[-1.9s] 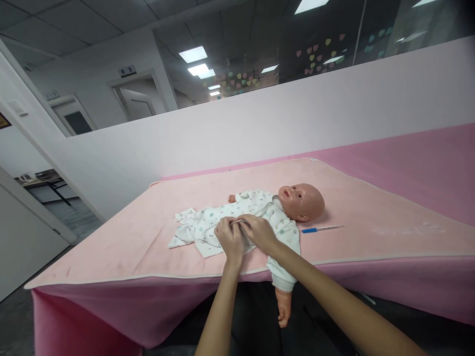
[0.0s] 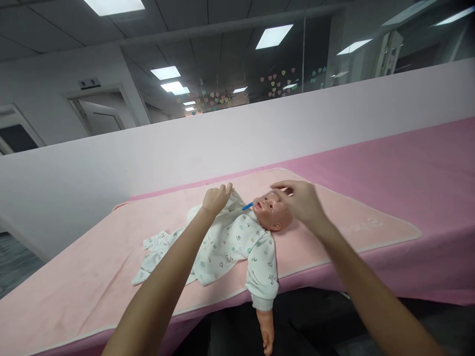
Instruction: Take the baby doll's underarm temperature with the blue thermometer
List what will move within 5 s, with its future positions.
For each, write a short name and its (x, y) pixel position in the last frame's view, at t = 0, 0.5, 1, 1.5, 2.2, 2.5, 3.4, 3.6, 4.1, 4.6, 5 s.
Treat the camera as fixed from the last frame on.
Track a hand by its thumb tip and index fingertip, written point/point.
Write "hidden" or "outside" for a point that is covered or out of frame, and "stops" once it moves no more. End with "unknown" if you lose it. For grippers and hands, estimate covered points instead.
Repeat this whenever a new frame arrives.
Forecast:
left hand: (223, 194)/(227, 192) (226, 194)/(229, 194) (199, 227)/(206, 224) (229, 200)/(225, 201) (227, 205)/(223, 215) (218, 207)/(218, 212) (216, 219)/(219, 212) (217, 221)/(219, 212) (219, 220)/(216, 210) (220, 220)/(220, 211) (220, 221)/(222, 211)
right hand: (276, 190)/(270, 189) (228, 201)/(227, 200) (251, 207)/(243, 211) (270, 189)/(268, 190) (280, 191)/(271, 197) (277, 193)/(274, 201) (278, 194)/(274, 200) (282, 191)/(279, 194) (277, 194)/(270, 201) (286, 187)/(278, 192) (277, 193)/(272, 199)

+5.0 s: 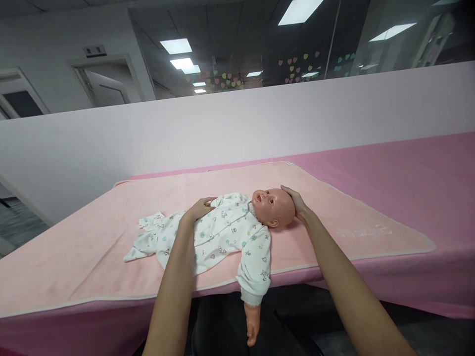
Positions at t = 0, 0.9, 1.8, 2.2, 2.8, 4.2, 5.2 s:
left hand: (217, 210)/(220, 200) (217, 209)/(218, 202) (217, 209)/(217, 204) (217, 210)/(214, 210) (216, 209)/(213, 207) (216, 208)/(215, 202) unknown
right hand: (280, 187)/(273, 193) (284, 185)/(276, 189) (300, 180)/(289, 180) (281, 188)/(272, 194) (288, 184)/(279, 187) (293, 182)/(285, 185) (294, 183)/(289, 186)

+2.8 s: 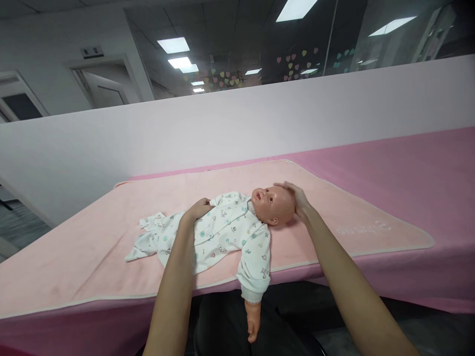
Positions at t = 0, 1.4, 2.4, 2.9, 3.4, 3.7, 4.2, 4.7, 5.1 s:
blue-capped thermometer: hidden hidden hidden hidden hidden hidden hidden (245, 167) (223, 188)
right hand: (288, 182)/(279, 185) (292, 180)/(284, 183) (293, 181)/(288, 184) (291, 182)/(287, 185) (280, 186)/(273, 193) (279, 187)/(273, 193) (241, 197)/(238, 201) (252, 183)/(251, 194) (251, 187)/(253, 207)

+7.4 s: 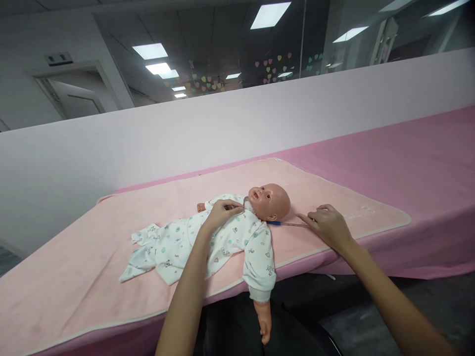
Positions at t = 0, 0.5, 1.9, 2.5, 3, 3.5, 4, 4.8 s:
left hand: (243, 209)/(244, 209) (230, 196)/(231, 195) (240, 209)/(242, 206) (240, 210)/(242, 208) (239, 210)/(241, 210) (237, 210)/(240, 210) (238, 210)/(241, 205) (232, 214)/(242, 204)
right hand: (299, 216)/(308, 225) (235, 215)/(234, 214) (245, 212)/(239, 208) (243, 211)/(239, 208) (244, 213)/(242, 212) (241, 214)/(240, 212) (242, 213)/(240, 209) (230, 216)/(223, 208)

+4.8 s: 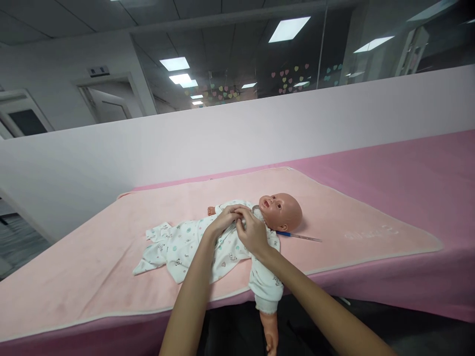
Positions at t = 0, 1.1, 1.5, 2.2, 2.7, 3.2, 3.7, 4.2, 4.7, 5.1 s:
left hand: (242, 220)/(253, 210) (233, 228)/(236, 224) (228, 223)/(234, 219) (231, 223)/(237, 221) (237, 228)/(240, 223) (236, 227)/(240, 223) (235, 228)/(239, 224) (235, 229)/(238, 226) (235, 230)/(236, 228) (230, 229)/(231, 228)
right hand: (241, 221)/(234, 213) (242, 228)/(236, 226) (238, 232)/(233, 229) (238, 222)/(235, 223) (238, 222)/(234, 223) (240, 222)/(235, 222) (241, 225)/(235, 223) stops

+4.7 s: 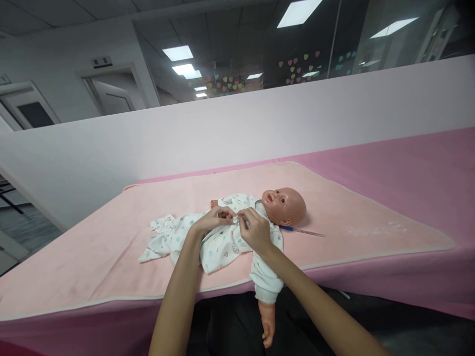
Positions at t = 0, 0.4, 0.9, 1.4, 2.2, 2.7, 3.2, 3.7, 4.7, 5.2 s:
left hand: (236, 223)/(238, 221) (232, 222)/(233, 221) (234, 219)/(235, 219) (236, 219)/(237, 220) (215, 227)/(220, 221) (218, 224)/(225, 219) (216, 219)/(222, 221) (220, 229)/(226, 227) (220, 230)/(221, 231) (219, 234)/(222, 232)
right hand: (242, 217)/(237, 217) (239, 218)/(236, 218) (236, 223)/(233, 218) (236, 221)/(234, 219) (241, 219)/(233, 217) (225, 233)/(221, 228) (226, 233)/(224, 230) (225, 233)/(222, 232) (221, 232)/(219, 229) (223, 233)/(218, 231)

